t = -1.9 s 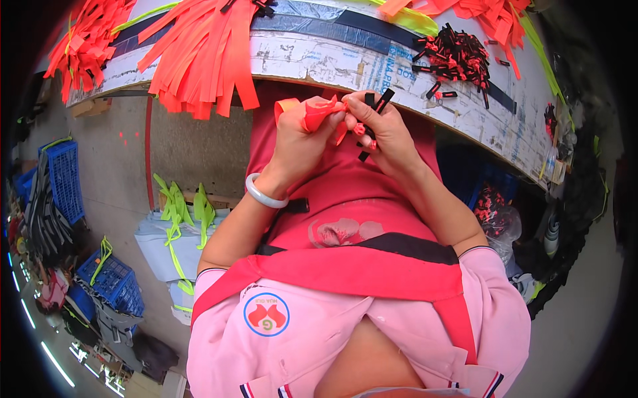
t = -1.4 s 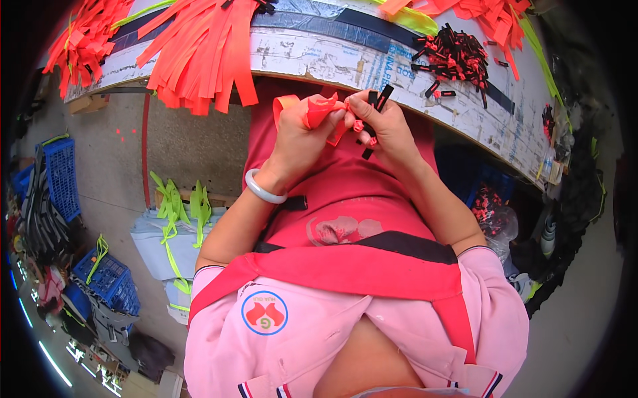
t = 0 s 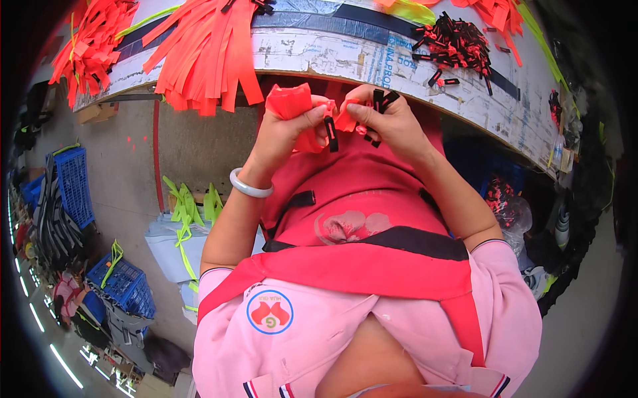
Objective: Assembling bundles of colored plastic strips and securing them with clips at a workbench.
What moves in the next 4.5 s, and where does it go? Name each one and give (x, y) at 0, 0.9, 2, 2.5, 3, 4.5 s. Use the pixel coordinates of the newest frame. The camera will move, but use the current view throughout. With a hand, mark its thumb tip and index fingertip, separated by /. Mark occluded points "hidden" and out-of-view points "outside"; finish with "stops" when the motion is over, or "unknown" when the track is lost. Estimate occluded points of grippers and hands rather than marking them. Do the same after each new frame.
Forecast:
bundle of orange strips: (291, 103) (288, 103) (300, 115) (300, 123) (303, 127) (314, 123)
handful of black clips: (380, 107) (373, 106) (366, 113) (368, 139) (367, 143) (370, 133)
orange strip with black clip: (339, 119) (334, 133) (327, 132) (327, 135) (328, 138) (337, 126)
left hand: (323, 106)/(328, 102) (318, 112)/(325, 109) (328, 126)/(328, 120) (329, 130)/(330, 121) (329, 134)/(332, 130) (334, 130)/(338, 125)
right hand: (351, 107)/(345, 110) (343, 121)/(343, 126) (334, 124)/(335, 113) (333, 134)/(338, 119) (333, 137)/(337, 123) (340, 129)/(344, 119)

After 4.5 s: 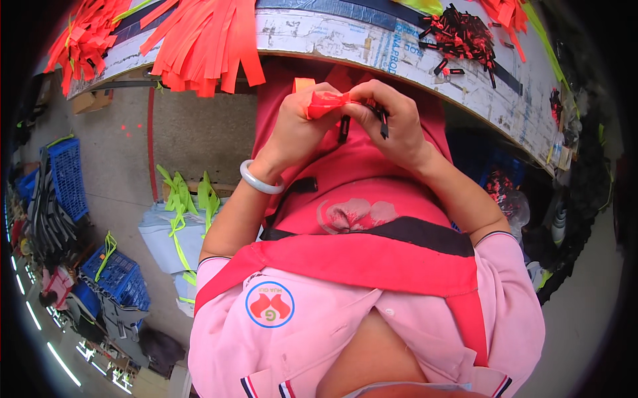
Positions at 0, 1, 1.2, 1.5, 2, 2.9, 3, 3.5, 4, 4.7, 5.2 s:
bundle of orange strips: (321, 103) (250, 93) (284, 107) (275, 88) (294, 81) (287, 84) (287, 84) (298, 86) (315, 110) (310, 113) (296, 89)
handful of black clips: (380, 115) (359, 60) outside outside (348, 49) (351, 70) (358, 67) (362, 86) (352, 87) stops
orange strip with black clip: (344, 107) (339, 45) outside (242, 3) (242, 3) hidden hidden hidden hidden hidden hidden
orange strip with black clip: hidden hidden hidden hidden hidden (329, 102) (333, 100) (327, 120) (327, 131) (332, 130) (330, 118)
left hand: (341, 111)/(345, 106) (284, 81)/(292, 80) (315, 106)/(319, 104) (310, 88)/(312, 85) (329, 90)/(326, 88) (312, 87)/(322, 83) (317, 82)/(325, 80) (336, 96)/(331, 85) (327, 97)/(323, 95) (319, 107)/(316, 99) (319, 89)/(319, 94)
right hand: (348, 110)/(353, 99) (330, 64)/(332, 62) outside outside/(284, 4) (324, 55)/(321, 57) (330, 80)/(319, 76) (337, 79)/(330, 78) (338, 91)/(338, 90) (335, 96)/(339, 108) (328, 96)/(334, 110) (336, 81)/(340, 102)

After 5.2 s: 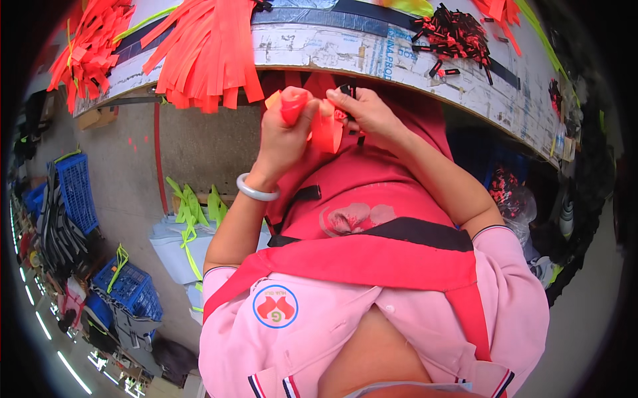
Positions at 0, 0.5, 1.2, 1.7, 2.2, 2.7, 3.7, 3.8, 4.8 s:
bundle of orange strips: (293, 103) (299, 103) (300, 103) (314, 112) (310, 106) (315, 108) (322, 147) (318, 137) (282, 95)
handful of black clips: (347, 98) (372, 93) (370, 93) (370, 100) (347, 120) (370, 99) (368, 97) (367, 96) (361, 91)
orange strip with black clip: (328, 129) (343, 121) (337, 122) (340, 126) (340, 131) (343, 123) (347, 99) (346, 99) (333, 109)
left hand: (316, 102)/(315, 107) (329, 107)/(331, 97) (330, 104)/(337, 101) (337, 112)/(340, 109) (330, 111)/(336, 111) (337, 110)/(340, 108) (340, 135)/(347, 116) (338, 130)/(345, 112) (315, 95)/(321, 95)
right hand: (331, 92)/(337, 113) (349, 90)/(341, 97) (350, 97)/(343, 102) (348, 109)/(349, 95) (352, 122)/(332, 103) (351, 105)/(347, 89) (347, 100)/(344, 102) (346, 100)/(343, 102) (338, 103)/(341, 106)

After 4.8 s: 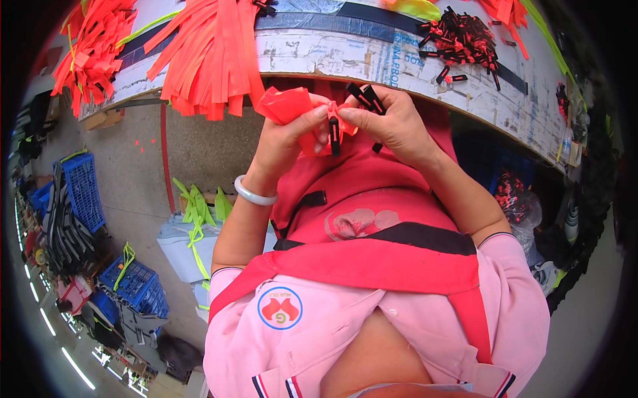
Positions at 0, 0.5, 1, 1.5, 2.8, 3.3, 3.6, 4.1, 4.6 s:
bundle of orange strips: (287, 104) (298, 110) (305, 127) (310, 135) (318, 135) (322, 134) (322, 130) (283, 109) (278, 120)
handful of black clips: (368, 100) (371, 99) (374, 124) (369, 134) (370, 141) (371, 137) (379, 130) (354, 136) outside
orange strip with black clip: (339, 119) (339, 120) (331, 126) (333, 131) (335, 135) (340, 132) (348, 131) (331, 121) (242, 8)
left hand: (321, 105)/(327, 104) (331, 113)/(333, 106) (340, 122)/(343, 118) (345, 132)/(349, 122) (347, 138)/(355, 126) (344, 133)/(353, 125) (348, 131)/(352, 124) (319, 107)/(321, 105) (285, 110)/(291, 108)
right hand: (344, 114)/(347, 116) (345, 105)/(346, 106) (342, 129)/(344, 117) (348, 139)/(349, 123) (345, 138)/(349, 125) (346, 134)/(348, 124) (352, 134)/(354, 124) (338, 137)/(332, 126) outside

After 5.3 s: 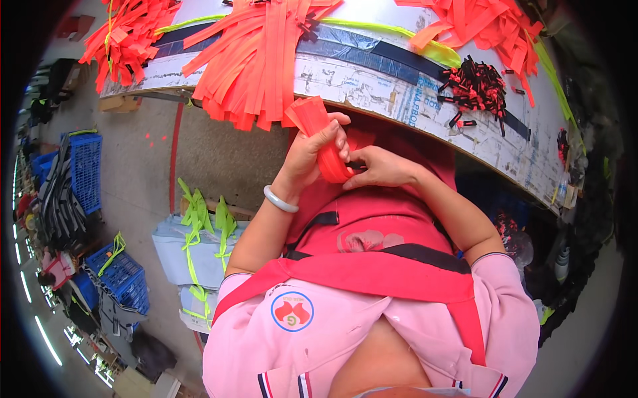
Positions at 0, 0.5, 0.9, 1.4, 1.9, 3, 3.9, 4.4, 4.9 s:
bundle of orange strips: (313, 121) (338, 127) (322, 117) (321, 130) (347, 163) (326, 140) (327, 148) (320, 148) (311, 148)
handful of black clips: (356, 165) (368, 128) (399, 119) (385, 131) (382, 139) (378, 168) (397, 175) (407, 178) (402, 184)
left hand: (334, 123)/(346, 120) (364, 145)/(362, 143) (341, 124)/(355, 123) (353, 131)/(353, 125) (363, 147)/(360, 147) (356, 149)/(360, 142) (352, 157)/(355, 151) (348, 156)/(351, 148) (345, 152)/(348, 144)
right hand: (347, 183)/(348, 172) (354, 129)/(347, 112) (372, 124)/(368, 120) (365, 134)/(363, 131) (362, 146)/(362, 156) (371, 136)/(360, 155) (360, 127)/(359, 126) (399, 151)/(389, 169) (389, 155)/(382, 182)

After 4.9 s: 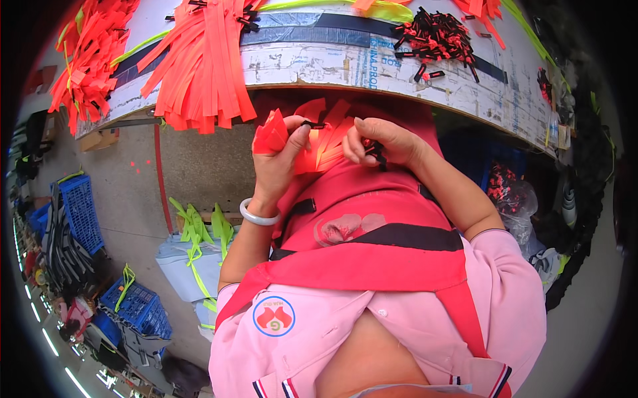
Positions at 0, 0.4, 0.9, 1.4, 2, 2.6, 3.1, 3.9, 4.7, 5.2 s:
bundle of orange strips: (271, 134) (269, 133) (281, 127) (276, 125) (290, 127) (291, 109) (308, 119) (319, 124) (291, 120) (278, 116)
handful of black clips: (374, 150) (365, 147) (362, 129) hidden hidden (380, 134) (371, 138) (371, 142) (374, 146) (371, 148)
orange strip with black clip: hidden hidden hidden hidden hidden (346, 126) (339, 121) (339, 127) (335, 133) (328, 136)
left hand: (306, 130)/(308, 122) (302, 126)/(304, 118) (312, 125)/(314, 118) (309, 123)/(314, 116) (322, 132)/(326, 122) (324, 117)/(327, 113) (335, 121)/(340, 112) (336, 127)/(341, 125) (323, 125)/(325, 120) (314, 125)/(319, 122)
right hand: (353, 123)/(352, 153) (339, 108)/(322, 115) (339, 89)/(328, 91) (353, 109)/(351, 108) (341, 79)/(339, 71) (360, 107)/(345, 104) (353, 112)/(343, 111) (343, 112)/(344, 118) (346, 115)/(341, 117) (336, 127)/(338, 131)

